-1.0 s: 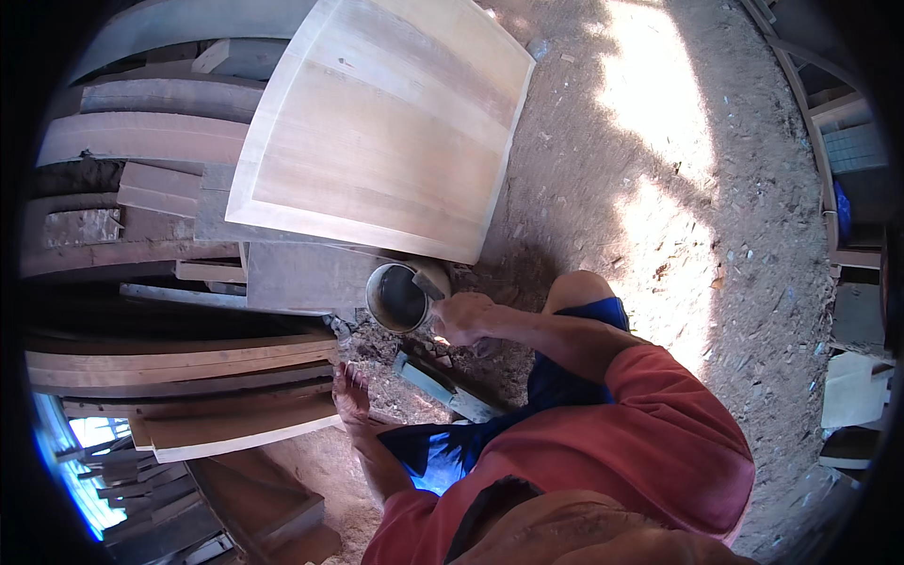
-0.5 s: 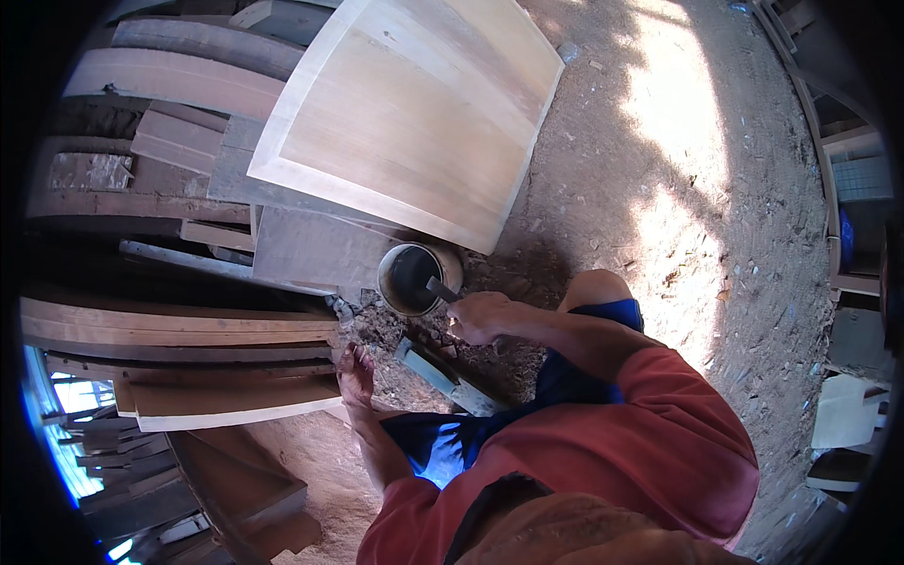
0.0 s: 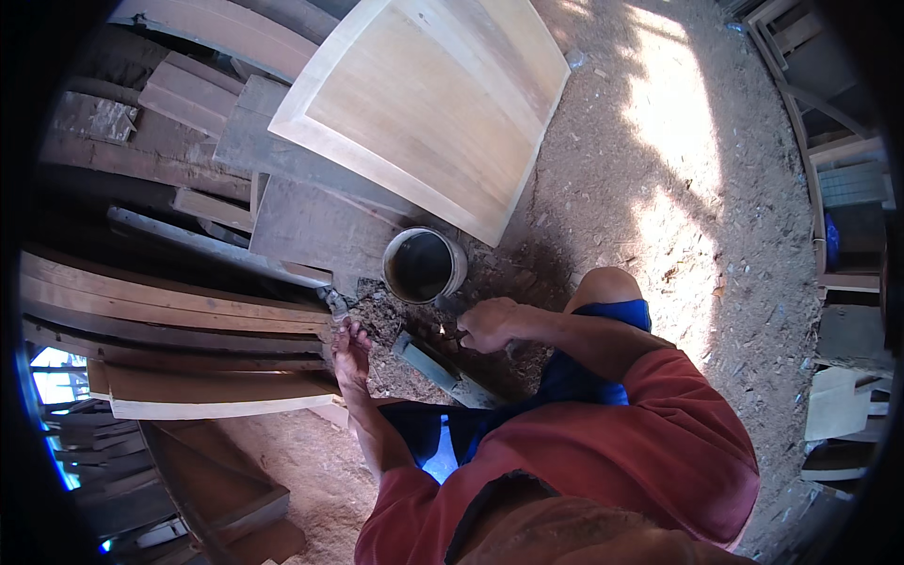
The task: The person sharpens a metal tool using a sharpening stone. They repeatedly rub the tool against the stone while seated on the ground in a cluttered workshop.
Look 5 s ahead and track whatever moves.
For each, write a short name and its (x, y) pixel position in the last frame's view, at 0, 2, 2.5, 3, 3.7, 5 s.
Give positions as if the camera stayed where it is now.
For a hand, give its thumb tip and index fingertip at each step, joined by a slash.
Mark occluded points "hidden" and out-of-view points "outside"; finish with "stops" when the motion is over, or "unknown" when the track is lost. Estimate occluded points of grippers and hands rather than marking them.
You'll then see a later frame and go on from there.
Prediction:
flat metal blade tool: (451, 307) (454, 358) (455, 327) (462, 325) (467, 345) (465, 335)
left hand: (341, 329)/(346, 320) (339, 357)/(341, 345) (342, 339)/(345, 329) (352, 328)/(353, 319) (353, 325)/(355, 314) (337, 445)/(331, 426)
right hand: (467, 345)/(467, 332) (474, 361)/(481, 349) (476, 358)/(485, 350) (482, 353)/(490, 349) (488, 353)/(494, 348) (498, 367)/(480, 338)

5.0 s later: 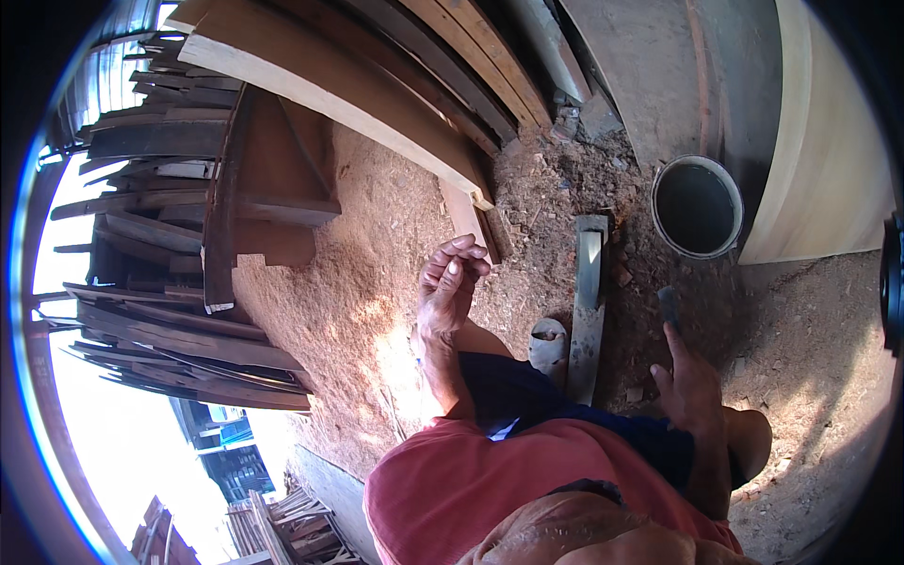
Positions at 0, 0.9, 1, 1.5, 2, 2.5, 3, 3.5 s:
flat metal blade tool: (670, 311) (597, 257) (600, 300) (600, 310) (594, 313) (597, 319) (609, 316) (608, 314)
left hand: (454, 265)/(468, 238) (583, 279)/(587, 239) (591, 307)/(607, 280) (593, 296)/(605, 285) (589, 302)/(600, 286) (591, 312)/(603, 293) stops
right hand: (657, 371)/(673, 327) (598, 303)/(606, 271) (591, 324)/(601, 297) (592, 329)/(605, 298) (588, 332)/(603, 293) (591, 343)/(608, 302) (599, 343)/(616, 297) (596, 335)/(611, 289)

